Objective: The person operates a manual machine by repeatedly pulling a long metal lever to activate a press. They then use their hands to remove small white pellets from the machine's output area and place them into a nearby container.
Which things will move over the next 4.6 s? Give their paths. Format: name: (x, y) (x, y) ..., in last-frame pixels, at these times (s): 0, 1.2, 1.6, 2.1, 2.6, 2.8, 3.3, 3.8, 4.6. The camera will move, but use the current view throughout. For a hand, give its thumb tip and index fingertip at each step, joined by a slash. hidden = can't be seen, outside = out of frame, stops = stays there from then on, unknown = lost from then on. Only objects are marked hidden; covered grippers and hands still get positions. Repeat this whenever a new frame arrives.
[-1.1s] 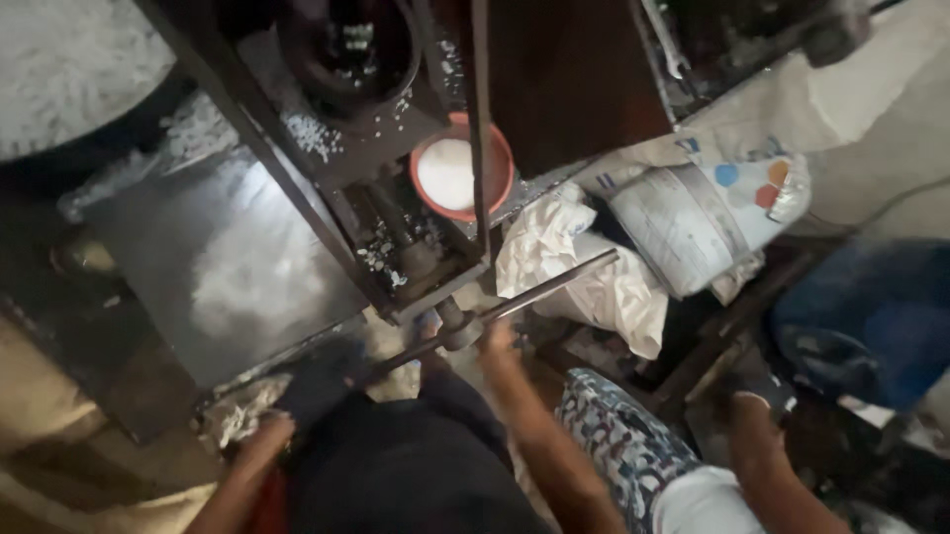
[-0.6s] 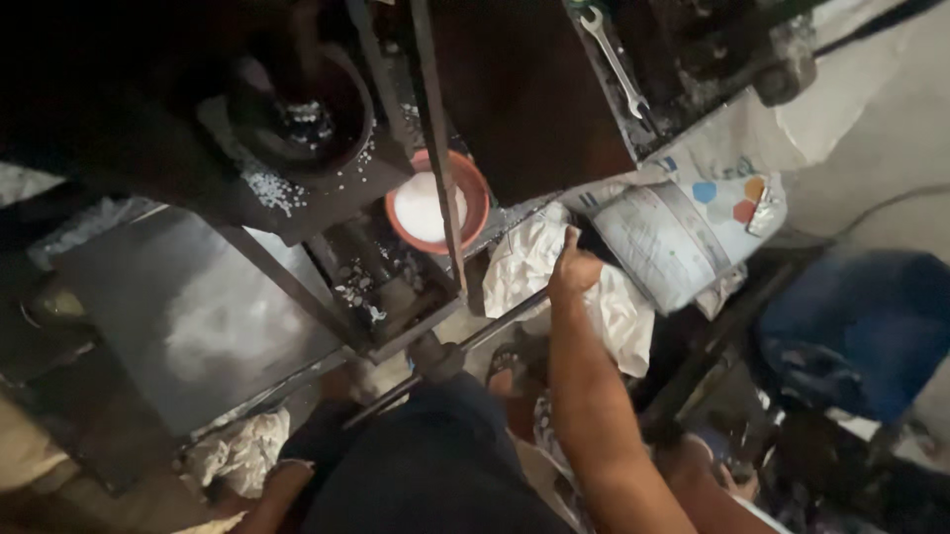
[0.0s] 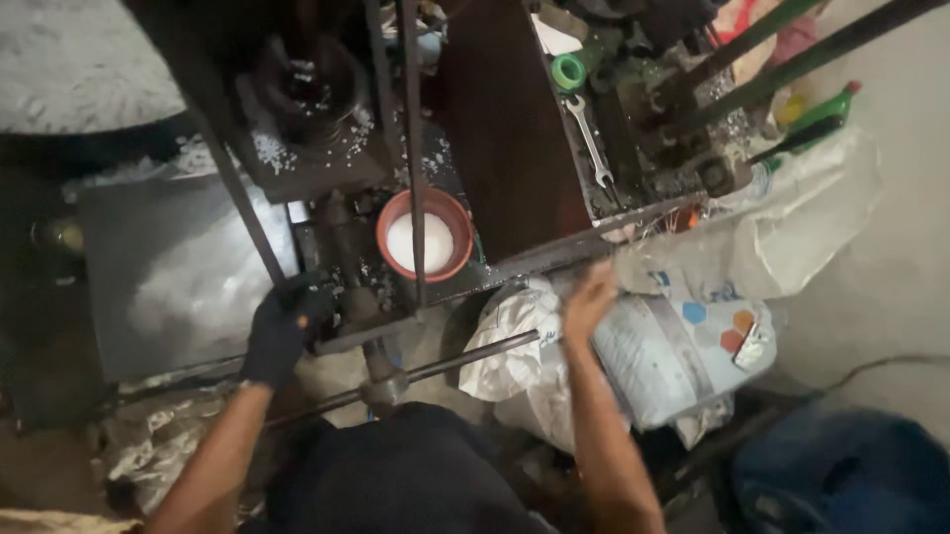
short black control lever: (794, 142) (768, 148) (756, 135) (762, 133) (795, 187) (790, 200) (783, 200) (793, 201) (803, 159)
left hand: (314, 296)/(321, 292) (307, 277)/(317, 282) (304, 274)/(316, 283) (304, 278)/(314, 281) (305, 281)/(310, 279) (305, 289)/(310, 284) (313, 288)/(320, 299) (316, 296)/(324, 295) (328, 294)/(331, 300)
right hand: (592, 268)/(606, 266) (782, 40)/(777, 40) (786, 36)/(779, 39) (786, 36)/(770, 68) (809, 155)/(800, 178) (814, 165)/(799, 190) (808, 163)/(801, 182) (839, 155)/(837, 165) (408, 255)/(408, 249)

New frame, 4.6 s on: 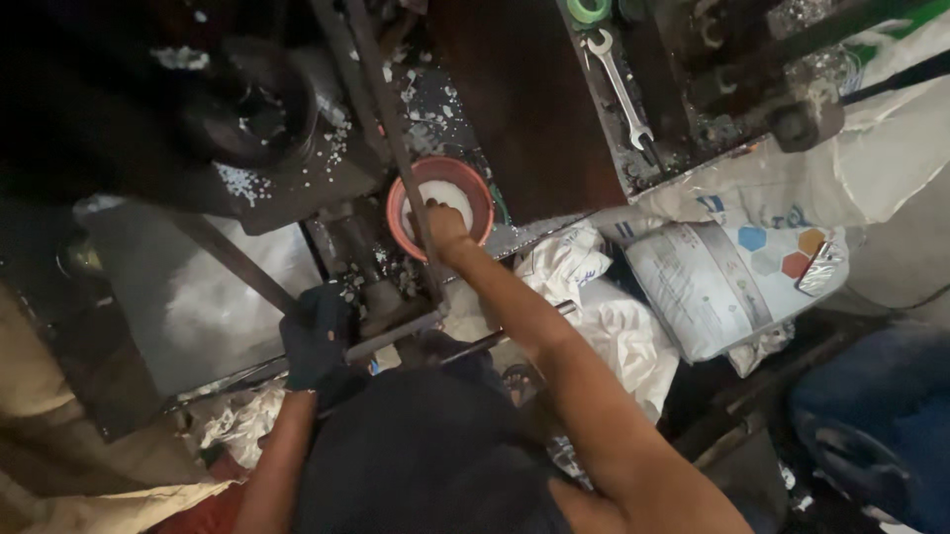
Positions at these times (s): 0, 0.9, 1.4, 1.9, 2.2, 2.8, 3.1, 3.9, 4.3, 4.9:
metal crossbar screw handle: (427, 363) (427, 363) (427, 363) (427, 363) (427, 363) (427, 363) (401, 383) (420, 369) (409, 372) (411, 374)
handful of white pellets: (435, 212) (469, 143) (332, 51) (272, 91) (237, 115) stops
metal mold block: (294, 199) (294, 199) (294, 199) (294, 199) (294, 199) (294, 199) (294, 199) (294, 199) (294, 199) (262, 202)
left hand: (334, 293)/(340, 295) (327, 292)/(340, 288) (329, 292)/(343, 290) (332, 288)/(342, 296) (330, 291)/(337, 282) (327, 314)/(315, 299) (310, 416)/(308, 407) (332, 391)/(326, 389) (313, 364)/(324, 363) (256, 321)/(254, 308)
right hand: (420, 227)/(420, 220) (474, 96)/(469, 138) outside outside (479, 109)/(458, 145) (467, 263)/(458, 247) (561, 290)/(548, 295) (586, 328)/(560, 350) (230, 467)/(231, 456) (321, 291)/(318, 309)

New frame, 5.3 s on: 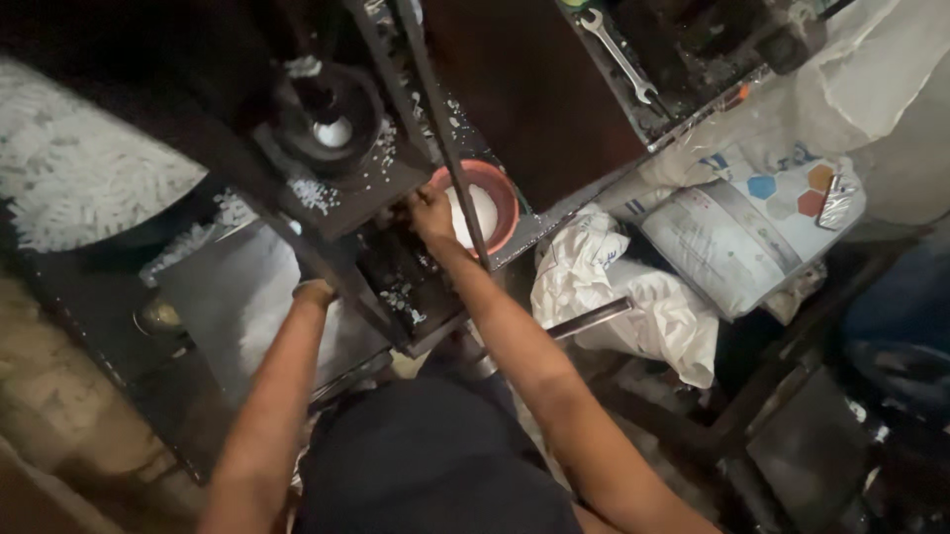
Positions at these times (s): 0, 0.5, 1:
metal mold block: (297, 228) (290, 250) (264, 317)
left hand: (355, 233)/(335, 211) (321, 256)/(293, 229) (276, 335)/(233, 318)
right hand: (409, 194)/(404, 194) (383, 211)/(381, 212) (375, 202)/(377, 203)

